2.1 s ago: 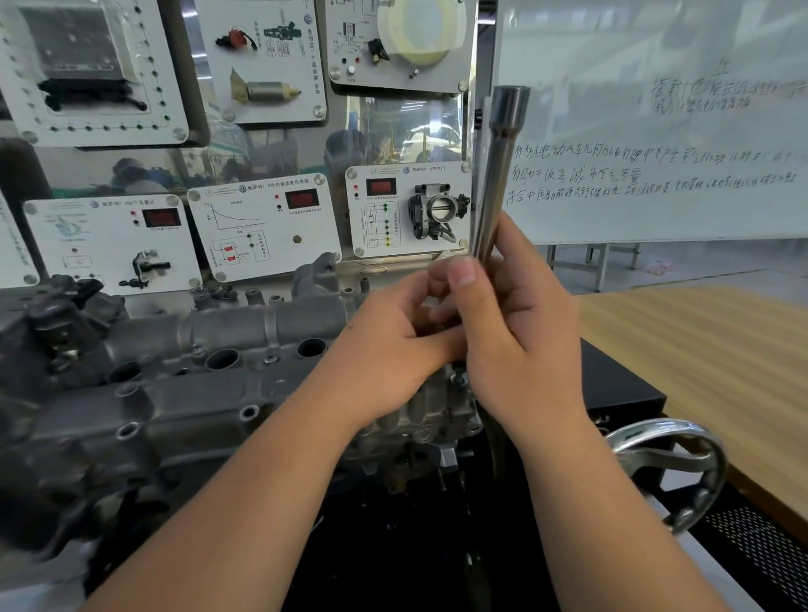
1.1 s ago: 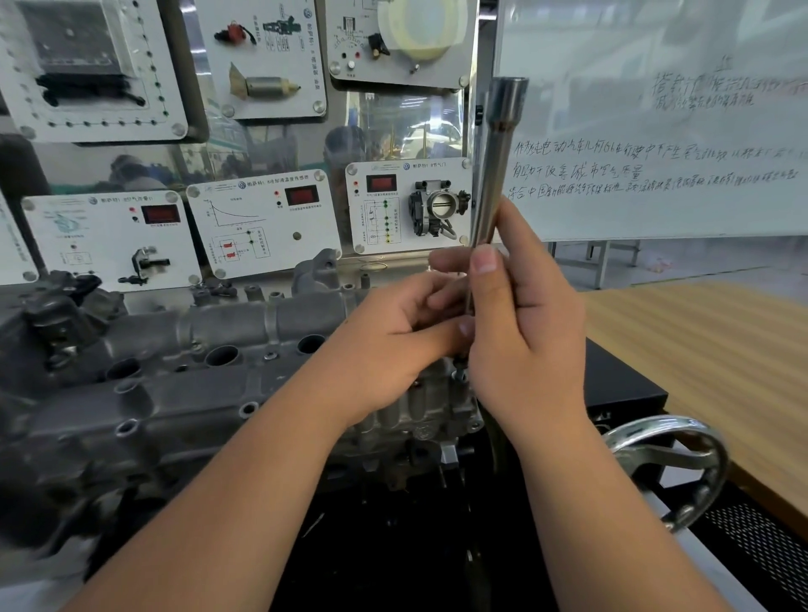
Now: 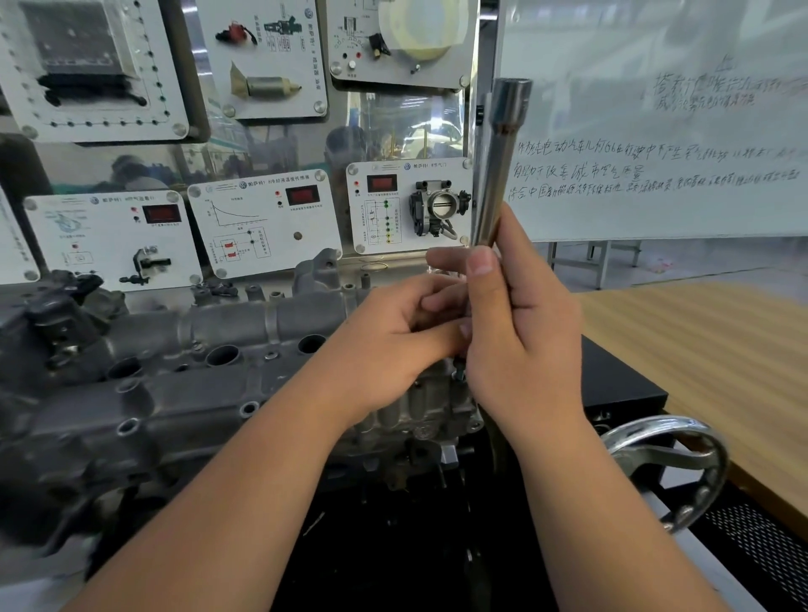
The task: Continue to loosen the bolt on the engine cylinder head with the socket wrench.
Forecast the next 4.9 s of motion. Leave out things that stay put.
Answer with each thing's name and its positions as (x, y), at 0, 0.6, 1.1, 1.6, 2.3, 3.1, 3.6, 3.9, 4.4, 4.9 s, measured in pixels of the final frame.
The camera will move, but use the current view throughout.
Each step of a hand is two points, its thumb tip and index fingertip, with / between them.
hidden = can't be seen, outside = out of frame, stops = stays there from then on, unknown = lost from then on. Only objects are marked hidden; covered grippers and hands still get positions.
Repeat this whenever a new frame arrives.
long steel socket wrench extension: (489, 217) (494, 220) (496, 220) (486, 216) (496, 221) (472, 217) (492, 217) stops
left hand: (470, 323)/(478, 304) (486, 324)/(488, 309) (467, 315)/(487, 299) (476, 321)/(487, 297) (470, 332)/(484, 302) (474, 316)/(488, 268) (473, 315)/(486, 269) (476, 321)/(482, 284) (479, 323)/(480, 284) (485, 324)/(485, 293)
right hand: (486, 247)/(482, 195) (490, 254)/(496, 184) (489, 252)/(498, 191) (491, 248)/(495, 194) (469, 253)/(485, 195) (474, 259)/(472, 208) (482, 250)/(460, 230) (466, 250)/(474, 198) (470, 249)/(466, 213) (470, 251)/(485, 193)

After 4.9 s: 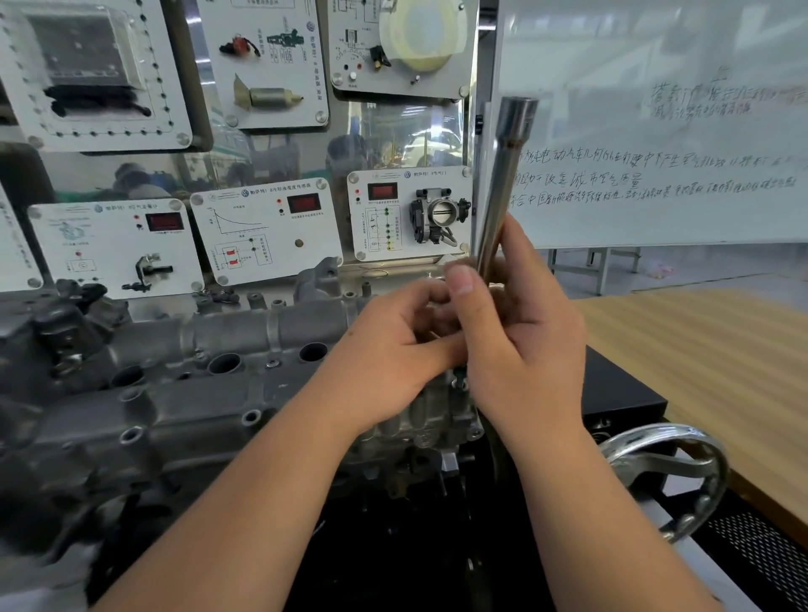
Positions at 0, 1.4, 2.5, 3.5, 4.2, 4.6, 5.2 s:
left hand: (484, 333)/(484, 302) (465, 333)/(487, 281) (468, 334)/(485, 282) (479, 339)/(484, 280) (475, 330)/(493, 272) (482, 334)/(483, 285) (470, 332)/(483, 278)
right hand: (468, 262)/(484, 205) (488, 267)/(495, 214) (492, 252)/(452, 266) (477, 257)/(442, 250) (500, 256)/(493, 201) (481, 260)/(452, 243) (489, 259)/(483, 214)

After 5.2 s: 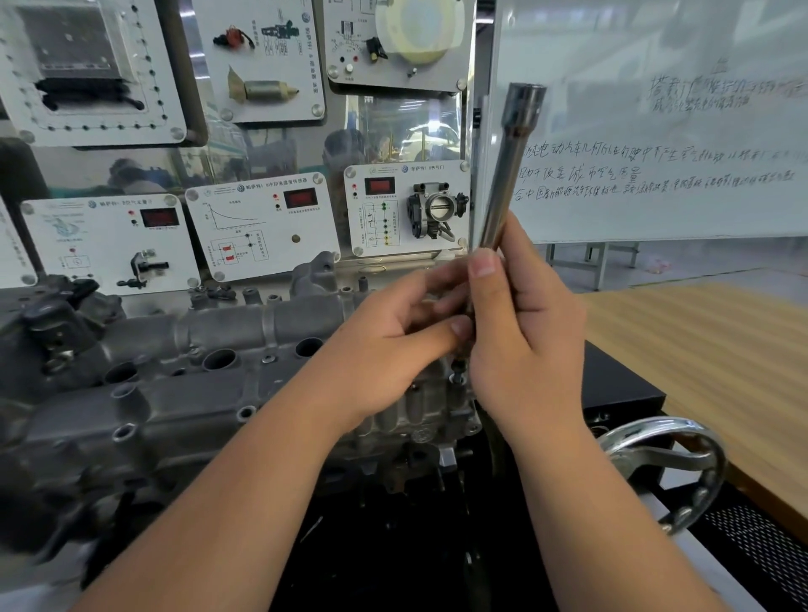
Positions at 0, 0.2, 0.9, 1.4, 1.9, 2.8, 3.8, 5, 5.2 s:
long steel socket wrench extension: (495, 221) (490, 220) (486, 221) (492, 221) (488, 221) (478, 222) (500, 223) (485, 220) (491, 221)
left hand: (468, 326)/(481, 271) (474, 324)/(476, 281) (472, 332)/(481, 293) (468, 328)/(474, 295) (466, 331)/(474, 284) (474, 343)/(470, 288) (479, 332)/(469, 297) (477, 334)/(469, 289) (475, 321)/(475, 276)
right hand: (487, 252)/(481, 206) (483, 251)/(491, 185) (460, 254)/(446, 240) (472, 251)/(469, 212) (486, 256)/(491, 199) (467, 262)/(460, 231) (472, 252)/(461, 231) (460, 259)/(456, 239) (486, 258)/(465, 238)

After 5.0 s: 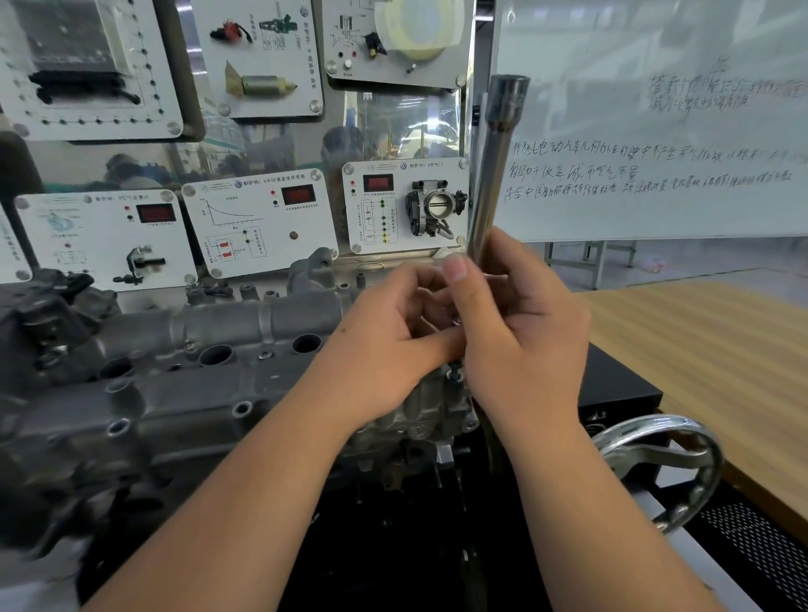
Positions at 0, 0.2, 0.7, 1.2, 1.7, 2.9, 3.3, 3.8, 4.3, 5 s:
right hand: (458, 255)/(454, 235) (484, 254)/(463, 233) (472, 260)/(452, 243) (472, 254)/(450, 253) (459, 258)/(447, 258) (466, 253)/(457, 236) (466, 248)/(448, 239) (463, 254)/(484, 190) (471, 252)/(487, 193) (462, 255)/(449, 256)

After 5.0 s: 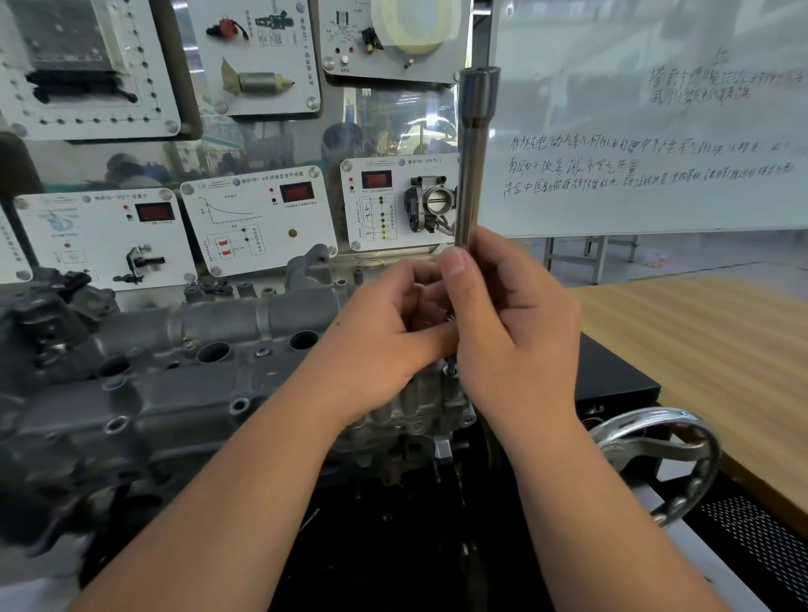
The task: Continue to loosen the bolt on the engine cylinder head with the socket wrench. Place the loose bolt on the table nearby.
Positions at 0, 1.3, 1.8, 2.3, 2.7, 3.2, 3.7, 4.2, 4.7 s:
long steel socket wrench extension: (467, 208) (478, 208) (483, 206) (472, 205) (460, 204) (403, 183) (349, 214) (349, 217) hidden
dark steel bolt: hidden hidden hidden hidden hidden (449, 349) (444, 347) (459, 335) outside
left hand: (464, 324)/(463, 278) (468, 318)/(469, 276) (471, 318)/(471, 278) (470, 317)/(475, 284) (465, 317)/(480, 318) (455, 251)/(459, 301) (410, 240)/(428, 276) (411, 246)/(407, 286) unknown
right hand: (456, 249)/(443, 250) (458, 247)/(454, 212) (466, 245)/(474, 198) (455, 255)/(457, 212) (461, 253)/(460, 207) (498, 244)/(471, 222) (434, 351)/(438, 347) (469, 293)/(471, 286) unknown

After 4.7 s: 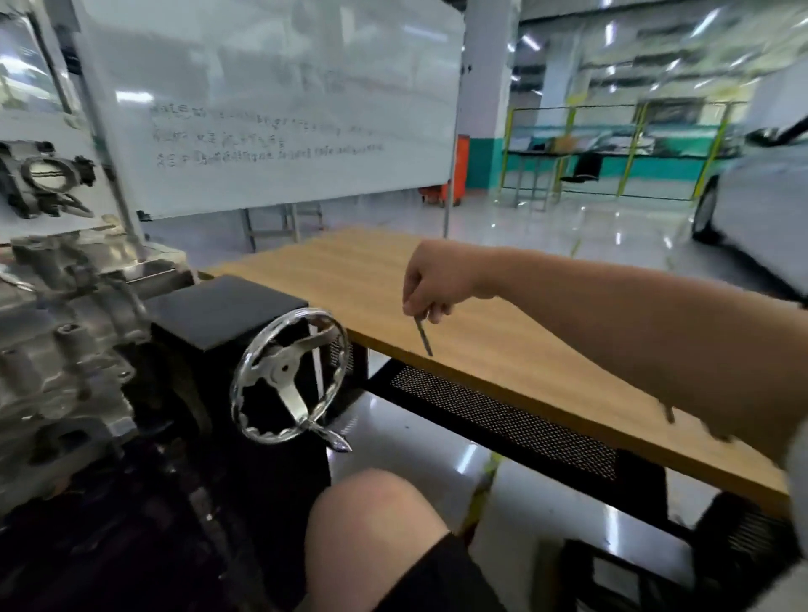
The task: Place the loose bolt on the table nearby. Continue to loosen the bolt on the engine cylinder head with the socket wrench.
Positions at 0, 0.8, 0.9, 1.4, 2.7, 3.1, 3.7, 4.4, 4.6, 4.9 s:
dark steel bolt: (407, 355) (677, 404) (677, 404) hidden hidden hidden hidden hidden hidden hidden

